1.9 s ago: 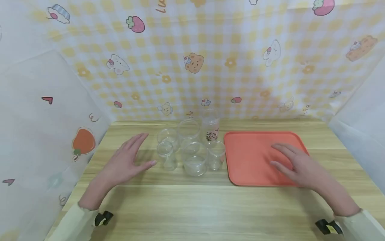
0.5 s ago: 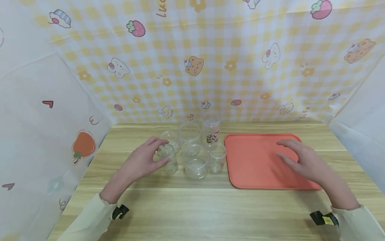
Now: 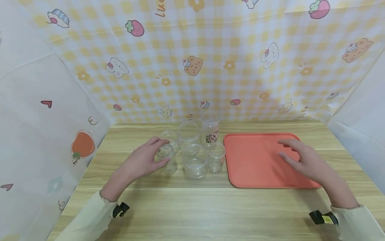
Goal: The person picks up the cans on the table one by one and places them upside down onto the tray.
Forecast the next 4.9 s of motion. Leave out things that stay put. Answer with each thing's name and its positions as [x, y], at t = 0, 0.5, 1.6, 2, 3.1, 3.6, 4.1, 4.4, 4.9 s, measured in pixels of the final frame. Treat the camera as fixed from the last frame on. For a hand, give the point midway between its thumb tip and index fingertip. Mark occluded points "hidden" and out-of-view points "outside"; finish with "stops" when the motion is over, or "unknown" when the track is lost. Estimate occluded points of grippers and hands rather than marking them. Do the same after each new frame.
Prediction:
slim clear plastic can: [168, 160] [167, 160] [161, 159] [157, 155] [156, 150] [155, 145] [156, 143] stops
left hand: [167, 152] [166, 152] [159, 152] [153, 149] [149, 145] [148, 142] [144, 142] [141, 142] [140, 141]

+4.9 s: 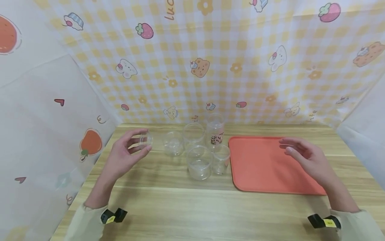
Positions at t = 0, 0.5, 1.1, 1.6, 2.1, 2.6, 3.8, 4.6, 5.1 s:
slim clear plastic can: [161, 141] [161, 139] [163, 136] [166, 133] [169, 132] [170, 131] [174, 130] [177, 130] [180, 130]
left hand: [146, 140] [145, 139] [144, 136] [147, 133] [149, 131] [150, 132] [155, 128] [158, 128] [161, 128]
right hand: [284, 147] [284, 145] [283, 141] [283, 138] [277, 136] [275, 135] [266, 132] [264, 132] [262, 132]

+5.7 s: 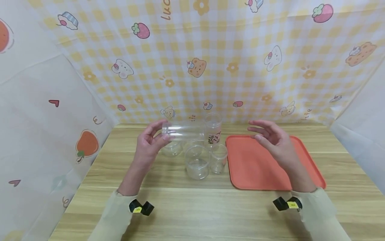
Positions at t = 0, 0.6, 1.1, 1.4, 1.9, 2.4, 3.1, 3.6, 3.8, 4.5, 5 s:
slim clear plastic can: [184, 131] [187, 132] [190, 132] [192, 132] [196, 132] [199, 133] [203, 134] [207, 135] [207, 136] [206, 138] [211, 140]
left hand: [165, 130] [168, 130] [171, 131] [173, 131] [176, 131] [179, 131] [184, 133] [188, 134] [188, 134] [187, 136] [191, 140]
right hand: [254, 130] [249, 131] [244, 132] [240, 131] [236, 132] [233, 133] [225, 135] [218, 138] [218, 138] [218, 140] [224, 139]

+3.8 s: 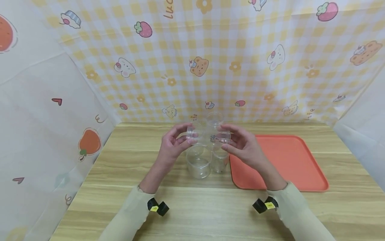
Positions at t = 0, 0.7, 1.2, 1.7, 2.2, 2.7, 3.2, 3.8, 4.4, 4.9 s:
slim clear plastic can: [209, 135] [209, 138] [214, 139] [223, 137] [232, 137] [237, 138] [243, 141] [249, 141] [256, 141] [263, 138]
left hand: [190, 134] [189, 135] [193, 139] [199, 147] [202, 154] [205, 157] stops
right hand: [220, 138] [221, 139] [226, 138] [235, 137] [244, 138] [250, 139] [256, 142] [262, 143] [270, 143] [278, 140]

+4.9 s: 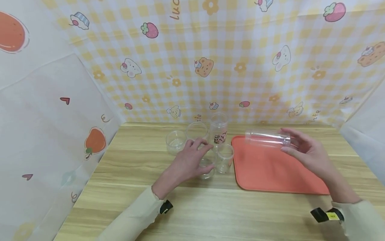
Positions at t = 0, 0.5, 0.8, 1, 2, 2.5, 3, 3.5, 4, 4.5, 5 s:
slim clear plastic can: [268, 139] [272, 138] [276, 139] [281, 142] [303, 141] stops
wide clear plastic can: [205, 162] [205, 162] [205, 162] [205, 162] [205, 162] [205, 162] [205, 162] [204, 162] [202, 162] [197, 158] [192, 150]
left hand: [212, 158] [212, 157] [212, 157] [212, 157] [212, 157] [212, 157] [213, 158] [213, 158] [211, 158] [204, 156] [193, 144]
right hand: [283, 141] [286, 140] [289, 140] [292, 141] [305, 137] [305, 134] [303, 136] [305, 134] stops

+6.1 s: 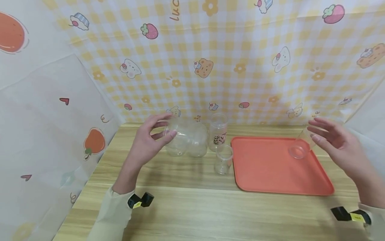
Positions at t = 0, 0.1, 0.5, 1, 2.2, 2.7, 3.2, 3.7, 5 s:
wide clear plastic can: [186, 137] [186, 136] [187, 134] [189, 132] [193, 131] [195, 131] [197, 131] [199, 131] [203, 133]
left hand: [171, 124] [169, 123] [169, 122] [170, 123] [175, 123] [176, 123] [179, 124] [180, 124] [184, 124]
right hand: [313, 129] [312, 128] [309, 128] [303, 129] [286, 130] [281, 129] [276, 130] [271, 129] [260, 129]

